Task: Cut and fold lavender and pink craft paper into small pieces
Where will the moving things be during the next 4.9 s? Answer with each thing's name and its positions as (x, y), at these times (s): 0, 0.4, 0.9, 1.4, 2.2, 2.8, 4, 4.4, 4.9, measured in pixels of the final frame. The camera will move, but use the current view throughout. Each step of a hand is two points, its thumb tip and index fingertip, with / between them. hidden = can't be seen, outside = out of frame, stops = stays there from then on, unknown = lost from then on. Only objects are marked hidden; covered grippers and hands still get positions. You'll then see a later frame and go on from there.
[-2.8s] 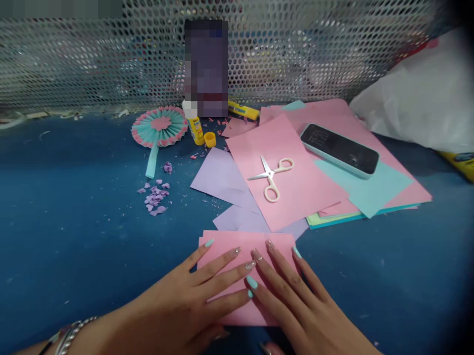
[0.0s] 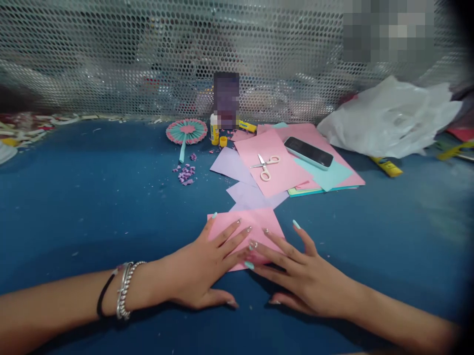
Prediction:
folded pink paper: (246, 238) (246, 237) (247, 237) (246, 240) (245, 226) (247, 219) (239, 228) (242, 237) (240, 222)
left hand: (238, 307)/(255, 250) (237, 307)/(256, 254) (229, 309)/(254, 268) (209, 301)/(235, 273) (231, 233)/(237, 228) (227, 225)/(235, 206) (232, 253)/(237, 249) (226, 258)/(244, 244) (222, 235)/(230, 236)
right hand: (276, 291)/(253, 267) (277, 288)/(256, 265) (304, 279)/(284, 262) (285, 271)/(277, 263) (272, 223)/(265, 220) (256, 256)/(240, 245) (267, 249)/(260, 244) (267, 243)/(255, 241) (263, 221)/(273, 232)

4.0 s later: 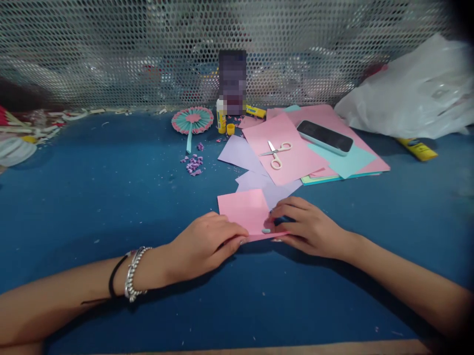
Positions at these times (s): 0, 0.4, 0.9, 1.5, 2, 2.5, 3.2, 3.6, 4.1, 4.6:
folded pink paper: (249, 217) (253, 226) (250, 211) (247, 211) (246, 209) (246, 208) (247, 209) stops
left hand: (243, 242)/(248, 238) (236, 246)/(255, 233) (231, 224)/(240, 225) (249, 267)/(257, 216) (248, 261)/(254, 217) unknown
right hand: (279, 238)/(271, 233) (278, 232)/(266, 230) (274, 210)/(284, 221) (269, 206)/(267, 189) (259, 258)/(246, 225) (260, 259)/(245, 223) (288, 220)/(281, 216) (287, 226)/(278, 224) (292, 226)/(278, 209) (283, 242)/(270, 221)

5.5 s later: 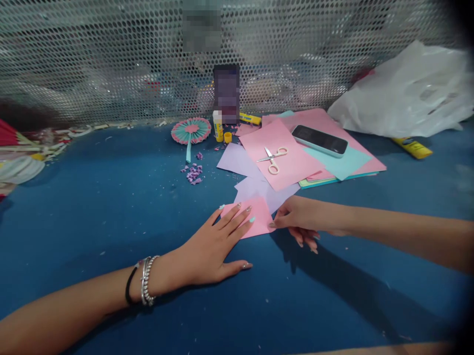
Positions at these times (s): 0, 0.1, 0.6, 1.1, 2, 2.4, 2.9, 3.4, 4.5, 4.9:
folded pink paper: (248, 217) (247, 217) (247, 218) (247, 218) (246, 219) (246, 219) (245, 221) (245, 222) (252, 221) (272, 242)
right hand: (268, 227)/(286, 236) (267, 227)/(287, 236) (291, 238)/(277, 224) (287, 253)/(273, 228) (271, 220)/(263, 198) (271, 220)/(264, 200) (270, 221)/(262, 202) (271, 221)/(261, 204) (282, 232)/(284, 223) (283, 215)/(286, 197)

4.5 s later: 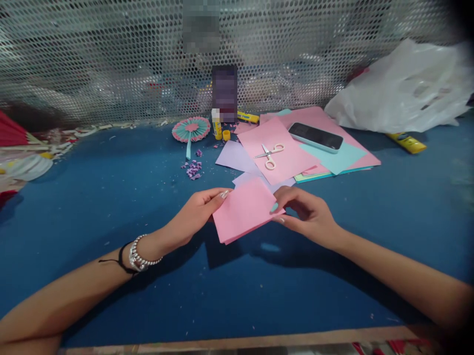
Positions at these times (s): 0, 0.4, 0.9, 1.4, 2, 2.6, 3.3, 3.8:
folded pink paper: (247, 210) (266, 229) (261, 227) (256, 243) (249, 217) (247, 216) (246, 221) (247, 220)
left hand: (231, 194)/(239, 193) (263, 246)/(259, 225) (245, 214)/(239, 217) (241, 224)/(235, 232) (231, 213)/(222, 216) (226, 210)/(225, 212) (241, 219)/(253, 201) (241, 220)/(254, 201)
right hand: (275, 220)/(276, 211) (275, 203)/(279, 187) (266, 220)/(263, 215) (261, 226)/(259, 225) (260, 269)/(240, 254) (260, 279)/(234, 249) (273, 262)/(249, 237) (271, 262)/(257, 233)

